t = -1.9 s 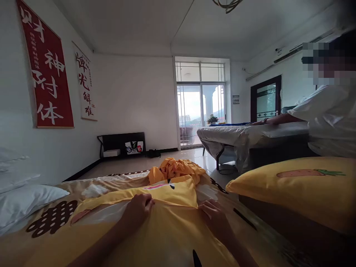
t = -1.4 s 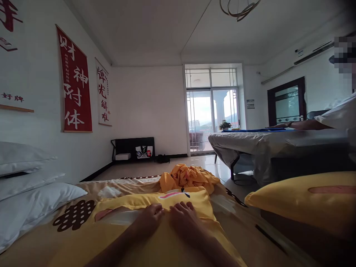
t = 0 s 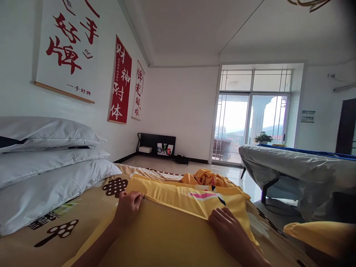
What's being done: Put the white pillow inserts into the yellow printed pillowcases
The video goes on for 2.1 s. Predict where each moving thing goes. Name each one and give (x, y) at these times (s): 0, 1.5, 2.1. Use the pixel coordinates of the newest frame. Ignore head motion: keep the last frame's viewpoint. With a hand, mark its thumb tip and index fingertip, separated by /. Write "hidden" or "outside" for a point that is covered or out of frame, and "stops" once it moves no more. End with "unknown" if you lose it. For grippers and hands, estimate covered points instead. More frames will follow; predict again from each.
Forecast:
left hand: (142, 196)/(144, 202) (137, 207)/(138, 208) (139, 200)/(138, 200)

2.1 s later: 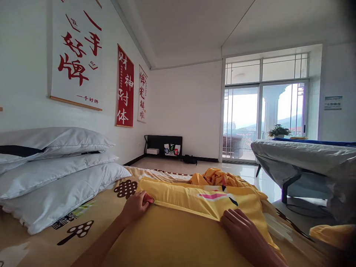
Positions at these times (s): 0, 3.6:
pillow in yellow printed pillowcase: (186, 227) (193, 232)
right hand: (224, 219)/(226, 231) (253, 224)/(248, 217)

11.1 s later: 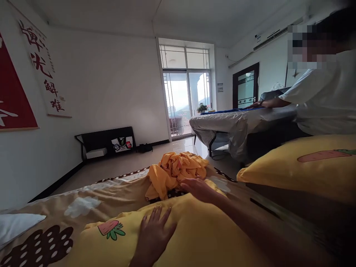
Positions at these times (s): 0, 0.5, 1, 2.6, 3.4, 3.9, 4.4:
pillow in yellow printed pillowcase: (175, 236) (166, 242) (179, 255) outside outside stops
left hand: (173, 223)/(171, 209) (96, 247)/(109, 234) (130, 208)/(135, 197) (182, 225)/(178, 208) outside unknown

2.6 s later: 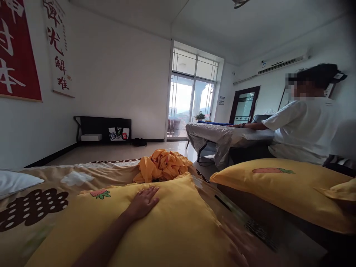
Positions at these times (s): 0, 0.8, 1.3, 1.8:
left hand: (159, 198)/(158, 188) (119, 250)/(127, 224) unknown
right hand: (227, 249)/(217, 227) (182, 222)/(179, 205) stops

